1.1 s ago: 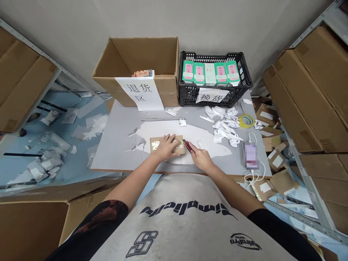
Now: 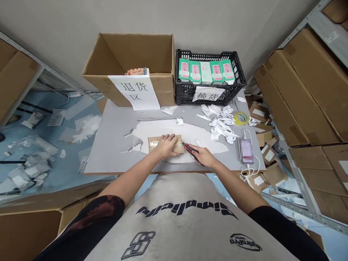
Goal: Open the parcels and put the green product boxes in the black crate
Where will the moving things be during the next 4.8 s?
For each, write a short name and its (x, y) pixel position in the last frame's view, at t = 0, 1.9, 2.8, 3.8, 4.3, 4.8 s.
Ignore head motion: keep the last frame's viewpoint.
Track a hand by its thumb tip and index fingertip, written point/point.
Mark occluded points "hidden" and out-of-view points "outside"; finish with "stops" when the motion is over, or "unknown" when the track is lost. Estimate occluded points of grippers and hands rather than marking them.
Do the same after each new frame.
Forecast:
small taped cardboard parcel: (166, 145) (180, 138) (177, 143) stops
red and black utility knife: (191, 152) (194, 142) (203, 147) (205, 149) (198, 136) (183, 139)
left hand: (177, 155)/(178, 141) (184, 150)/(179, 129) (183, 152)/(186, 134) (183, 152)/(187, 134) (173, 149)/(168, 139) (169, 143)/(165, 137)
right hand: (193, 150)/(188, 144) (193, 138)/(196, 139) (203, 146)/(200, 140) (206, 149)/(201, 144) (198, 138)/(198, 129) (186, 142)/(180, 134)

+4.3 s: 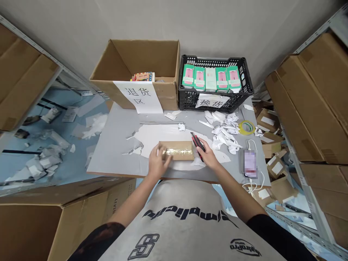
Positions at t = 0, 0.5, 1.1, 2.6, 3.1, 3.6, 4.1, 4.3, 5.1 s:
small taped cardboard parcel: (176, 151) (177, 150) (175, 149) (182, 152) (184, 152) (185, 151) (182, 152) (180, 152) (180, 155)
red and black utility knife: (198, 146) (171, 150) (163, 153) (190, 160) (200, 162) (209, 165) (185, 145) (181, 147) (203, 155)
left hand: (171, 157)/(167, 146) (168, 150)/(165, 143) (168, 151)/(164, 142) (180, 161)/(183, 151) (181, 157)/(184, 153) (180, 157)/(185, 154) (177, 160)/(183, 157) (175, 162)/(181, 158) (172, 167)/(173, 165)
right hand: (198, 148)/(198, 138) (185, 151)/(179, 142) (180, 152)/(174, 145) (204, 163)/(196, 155) (209, 163)/(201, 157) (214, 167)/(206, 160) (189, 156)/(190, 138) (189, 154)/(186, 139) (203, 156)/(204, 148)

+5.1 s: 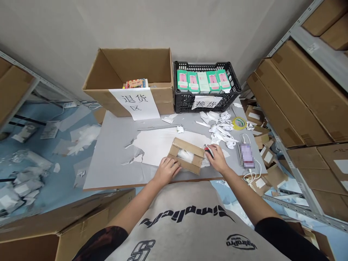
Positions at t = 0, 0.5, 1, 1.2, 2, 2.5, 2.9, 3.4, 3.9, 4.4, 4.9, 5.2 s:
small taped cardboard parcel: (186, 156) (187, 152) (190, 150) (188, 151) (181, 146) (182, 143) (183, 148) (185, 150) (181, 154) (171, 156) (171, 152) (172, 152)
red and black utility knife: (209, 152) (211, 157) (211, 157) (211, 157) (211, 157) (211, 157) (209, 153) (212, 154) (187, 159) (196, 159) (216, 158) (218, 149)
left hand: (179, 168)/(180, 166) (178, 168)/(183, 162) (181, 151)/(179, 136) (177, 151)/(178, 144) (170, 152)/(166, 146) (173, 158)/(169, 150) (164, 152)/(164, 146) (178, 160)/(175, 143) (175, 174)/(168, 152) (172, 172)/(185, 160) (179, 162)/(184, 144) (180, 162)/(183, 142)
right hand: (206, 154)/(206, 146) (204, 142)/(201, 139) (202, 160)/(204, 145) (203, 154)/(209, 143) (194, 156)/(194, 149) (195, 153)/(197, 148) (208, 157)/(208, 153) (213, 159)/(215, 157) (195, 151)/(195, 150) (198, 152)/(200, 153) (201, 163)/(198, 154) (198, 157)/(195, 149)

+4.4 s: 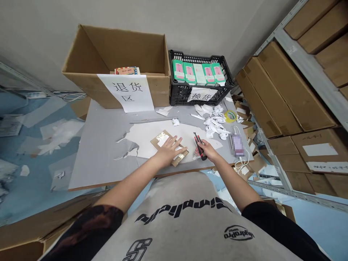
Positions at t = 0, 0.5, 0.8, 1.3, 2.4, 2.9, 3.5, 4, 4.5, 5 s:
red and black utility knife: (200, 146) (219, 145) (220, 136) (215, 131) (218, 137) (219, 141) (220, 137) (215, 134) stops
left hand: (171, 163)/(184, 150) (177, 154)/(182, 136) (178, 153)/(181, 133) (180, 154)/(179, 133) stops
right hand: (197, 143)/(197, 144) (200, 153)/(196, 145) (197, 147)/(192, 140) (194, 146)/(189, 138) (196, 149)/(190, 142) (196, 152)/(191, 145) (196, 148)/(191, 141) stops

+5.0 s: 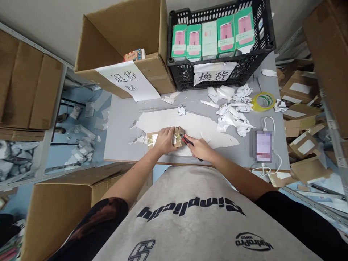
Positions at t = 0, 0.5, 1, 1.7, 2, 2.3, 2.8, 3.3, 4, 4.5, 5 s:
red and black utility knife: (190, 145) (189, 147) (191, 150) (191, 149) (189, 145) (190, 149) (193, 154) (192, 149) (189, 148) (188, 144) (186, 146)
left hand: (177, 148)/(175, 127) (177, 129)/(177, 129) (178, 145)/(178, 131) (176, 150)/(178, 131) stops

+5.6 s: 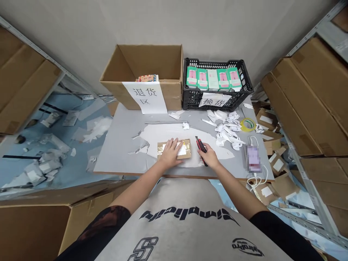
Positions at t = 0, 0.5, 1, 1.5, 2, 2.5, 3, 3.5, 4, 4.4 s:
small taped cardboard parcel: (174, 150) (179, 147) (182, 147) (183, 144) (187, 142) (186, 141) stops
red and black utility knife: (202, 150) (193, 156) (208, 148) (212, 150) (210, 145) (207, 145) (209, 147) (209, 149) (206, 147) (211, 151)
left hand: (183, 161)/(183, 141) (176, 149)/(173, 138) (189, 157)/(187, 135) (191, 154)/(192, 134) (190, 154)/(191, 133) (189, 152)/(188, 132) stops
right hand: (198, 149)/(200, 144) (188, 153)/(191, 151) (205, 147)/(204, 143) (209, 150)/(205, 140) (208, 146)/(203, 136) (206, 146)/(201, 136) (208, 148)/(201, 138) (207, 149)/(201, 140) (204, 148)/(199, 137) (210, 152)/(202, 143)

